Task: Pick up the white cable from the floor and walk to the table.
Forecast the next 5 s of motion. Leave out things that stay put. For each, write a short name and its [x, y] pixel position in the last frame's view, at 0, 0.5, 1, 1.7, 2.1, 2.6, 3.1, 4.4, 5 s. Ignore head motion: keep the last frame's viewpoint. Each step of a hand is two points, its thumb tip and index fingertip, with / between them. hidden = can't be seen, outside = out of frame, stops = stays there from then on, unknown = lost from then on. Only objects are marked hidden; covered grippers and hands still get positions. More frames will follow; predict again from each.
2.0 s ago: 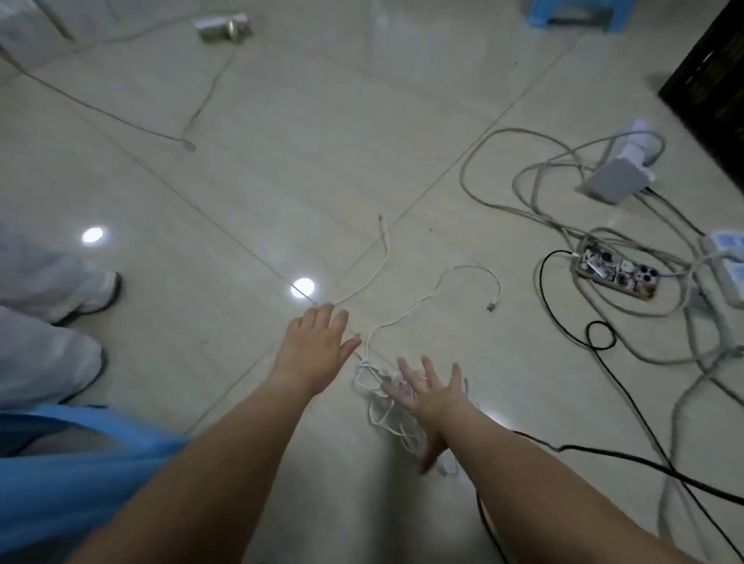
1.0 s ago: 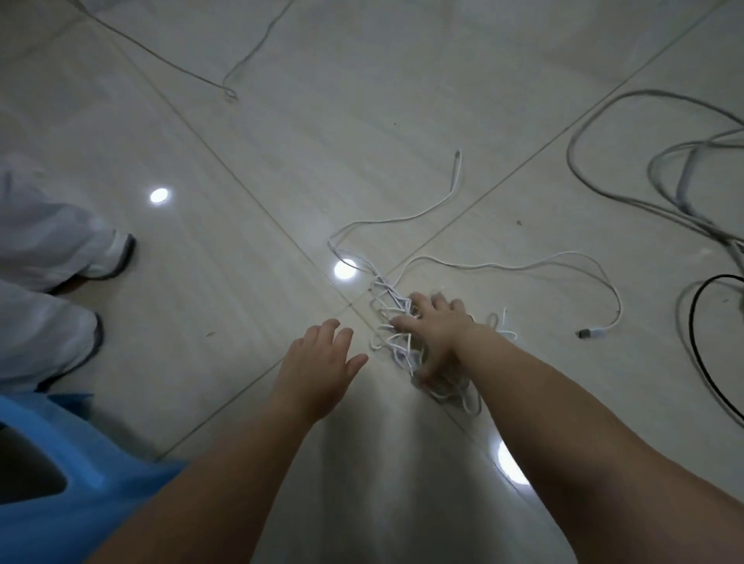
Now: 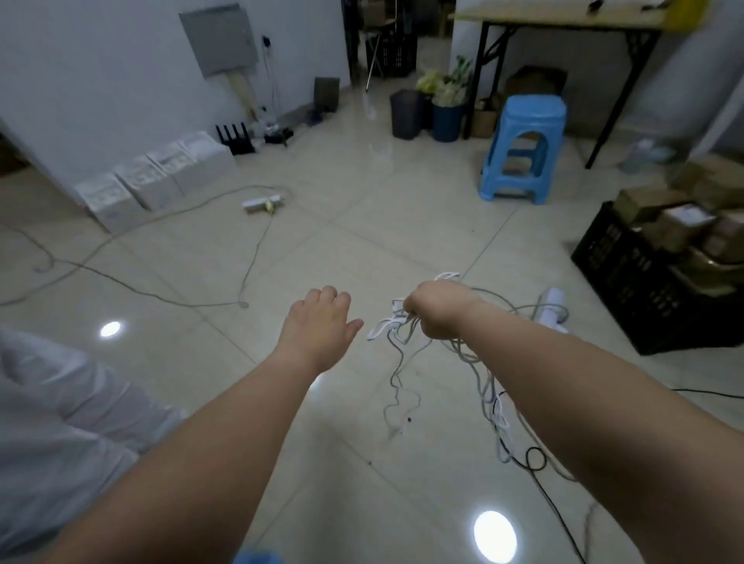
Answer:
white USB cable: [416, 323] hidden outside [501, 63] [472, 51] [453, 27] [450, 12] outside outside
left hand: [361, 313]/[344, 291] outside outside [406, 146]/[391, 136] [415, 110]/[403, 106] [399, 67]/[394, 65] [415, 47]/[410, 47] [488, 5]/[486, 6] outside
right hand: [429, 309]/[418, 316] outside outside [516, 76]/[494, 92] [494, 62]/[481, 75] [470, 33]/[463, 42] [461, 19]/[454, 29] outside outside

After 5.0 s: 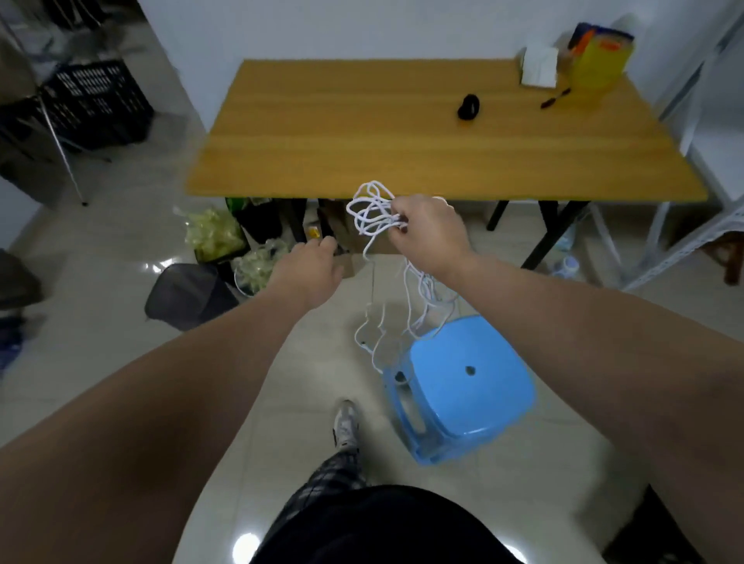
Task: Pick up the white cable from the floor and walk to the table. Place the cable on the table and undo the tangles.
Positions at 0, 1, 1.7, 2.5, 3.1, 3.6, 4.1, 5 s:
white USB cable: [398, 238] [403, 94] [469, 40] [484, 69] [522, 47] [519, 98] [521, 88] [517, 103]
left hand: [339, 262]/[329, 247] [374, 121]/[372, 108] [455, 87]/[453, 91] [488, 33]/[486, 39] [459, 48]/[452, 62] [487, 44]/[491, 49] [456, 56]/[452, 72] [436, 34]/[446, 39]
right hand: [396, 221]/[396, 225] [401, 74]/[403, 77] [473, 14]/[478, 12] [481, 42]/[484, 39] [549, 18]/[550, 3] [513, 51]/[519, 28] [505, 34]/[508, 49] [491, 83]/[480, 82]

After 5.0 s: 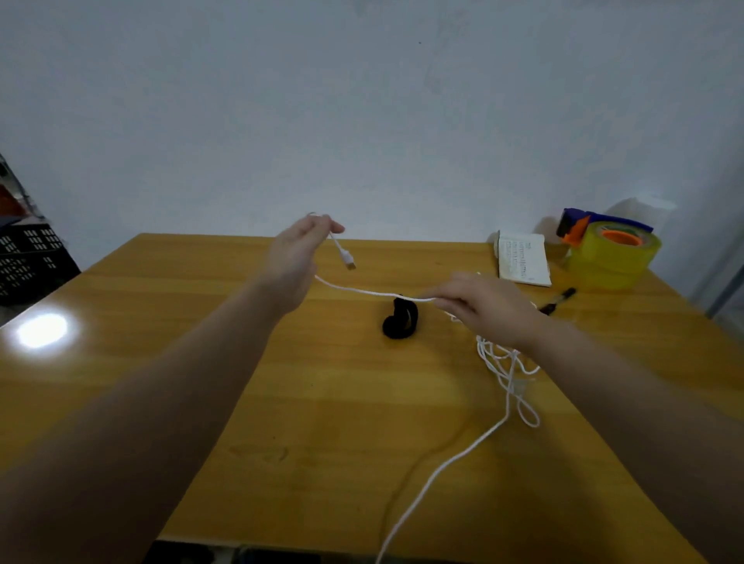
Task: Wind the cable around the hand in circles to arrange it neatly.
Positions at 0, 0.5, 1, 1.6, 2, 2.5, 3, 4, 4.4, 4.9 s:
white USB cable: [488, 337] [463, 331] [449, 319] [460, 329] [466, 340] [463, 386] [451, 396] [438, 393] [427, 388] [431, 387]
left hand: [328, 221]/[342, 230] [391, 248]/[391, 293] [374, 263]/[357, 297] [325, 263]/[322, 287] [305, 252]/[321, 269] [345, 253]/[363, 273] [322, 270]/[331, 288] [351, 278]/[352, 321] [369, 286]/[349, 340] [321, 284]/[308, 336]
right hand: [434, 298]/[416, 293] [403, 257]/[396, 247] [389, 256]/[388, 276] [399, 322]/[382, 307] [395, 360]/[370, 346] [357, 321]/[352, 331] [342, 351]/[335, 354] [383, 293]/[393, 331] [381, 277]/[404, 321] [383, 312]/[389, 321]

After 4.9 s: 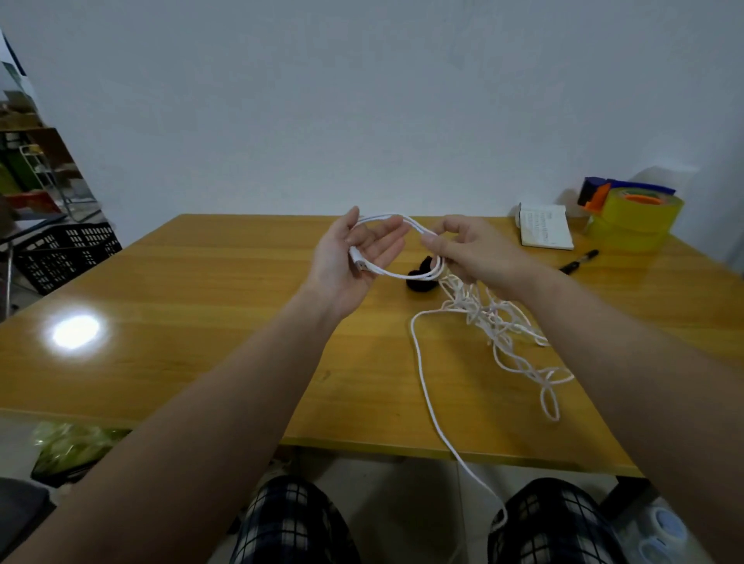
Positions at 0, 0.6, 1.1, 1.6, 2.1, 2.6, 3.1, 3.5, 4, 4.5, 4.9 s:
white USB cable: [465, 300] [467, 303] [444, 297] [418, 309] [469, 317] [463, 315] [452, 319] [444, 313] [467, 324] [461, 306] [456, 340]
left hand: [364, 210]/[356, 245] [370, 203]/[375, 228] [366, 198]/[381, 213] [387, 215]/[397, 235] [430, 246]/[424, 278] [433, 235]/[410, 267] [424, 256]/[421, 275] [379, 246]/[365, 264] [426, 271]/[389, 293] [365, 194]/[356, 224] [350, 214]/[363, 229]
right hand: [420, 236]/[425, 245] [453, 267]/[449, 284] [421, 310]/[401, 287] [415, 301]/[400, 305] [422, 271]/[427, 269] [441, 266]/[434, 297] [446, 247]/[456, 279] [435, 270]/[458, 287] [493, 215]/[507, 257] [455, 260]/[476, 281] [442, 304]/[431, 298]

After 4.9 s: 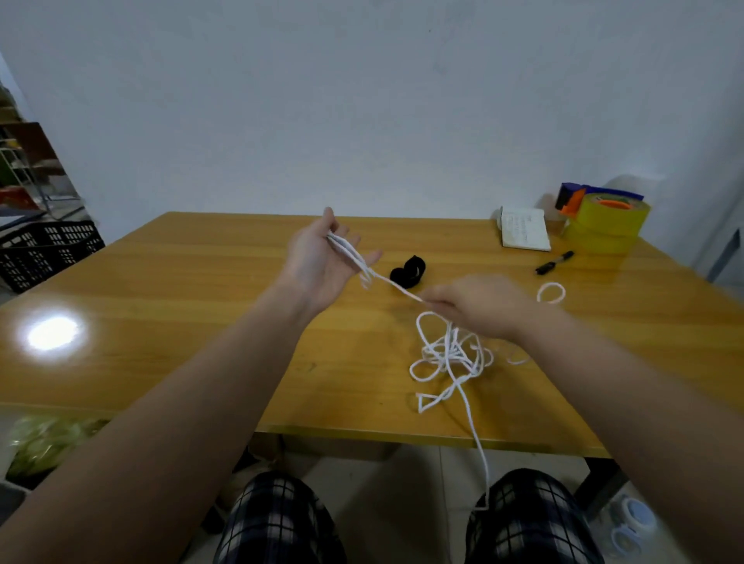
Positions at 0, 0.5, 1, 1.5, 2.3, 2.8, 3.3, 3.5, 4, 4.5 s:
white USB cable: [436, 331] [427, 346] [427, 344] [425, 307] [451, 333] [447, 333] [450, 331] [442, 331] [435, 327] [427, 327]
left hand: [336, 211]/[348, 225] [370, 208]/[380, 227] [414, 255]/[412, 279] [395, 274]/[374, 297] [436, 279]/[402, 294] [390, 212]/[388, 255] [401, 236]/[397, 265] [384, 239]/[364, 258] [336, 222]/[336, 248] [288, 244]/[298, 272]
right hand: [423, 298]/[413, 293] [394, 315]/[376, 310] [379, 305]/[416, 295] [458, 263]/[469, 286] [440, 229]/[439, 240] [406, 276]/[405, 277] [424, 243]/[440, 283] [417, 286]/[447, 296] [432, 247]/[456, 264] [476, 234]/[518, 277]

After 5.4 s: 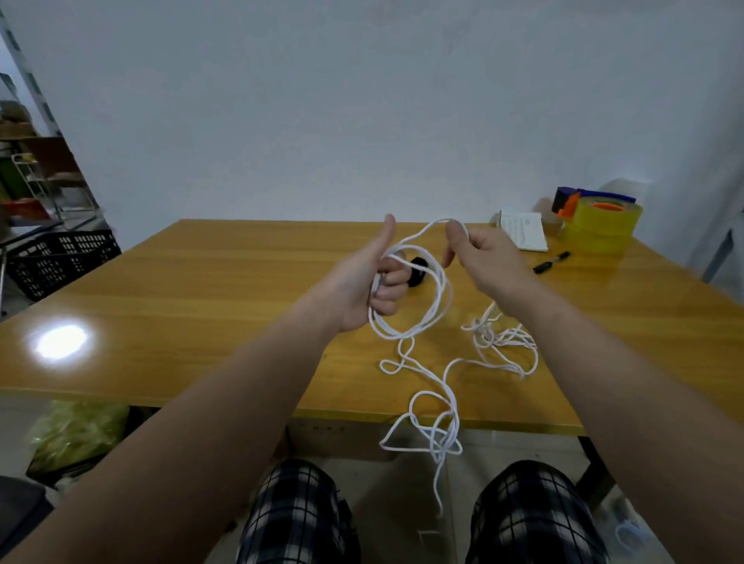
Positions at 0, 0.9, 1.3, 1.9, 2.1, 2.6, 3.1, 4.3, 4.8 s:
white USB cable: [428, 326] [417, 313] [413, 325] [413, 322] [415, 322] [433, 333] [430, 311] [415, 310] [394, 288]
left hand: [393, 216]/[383, 265] [359, 210]/[355, 223] [329, 223]/[328, 232] [401, 242]/[402, 259] [404, 247]/[424, 277] [430, 259]/[419, 296] [397, 243]/[408, 266] [400, 242]/[397, 293] [364, 232]/[350, 256]
right hand: [448, 215]/[441, 260] [420, 296]/[410, 300] [440, 299]/[426, 296] [413, 264]/[402, 265] [411, 264]/[403, 265] [410, 311]/[408, 303] [430, 253]/[425, 277] [424, 263]/[424, 271] [456, 267]/[456, 256]

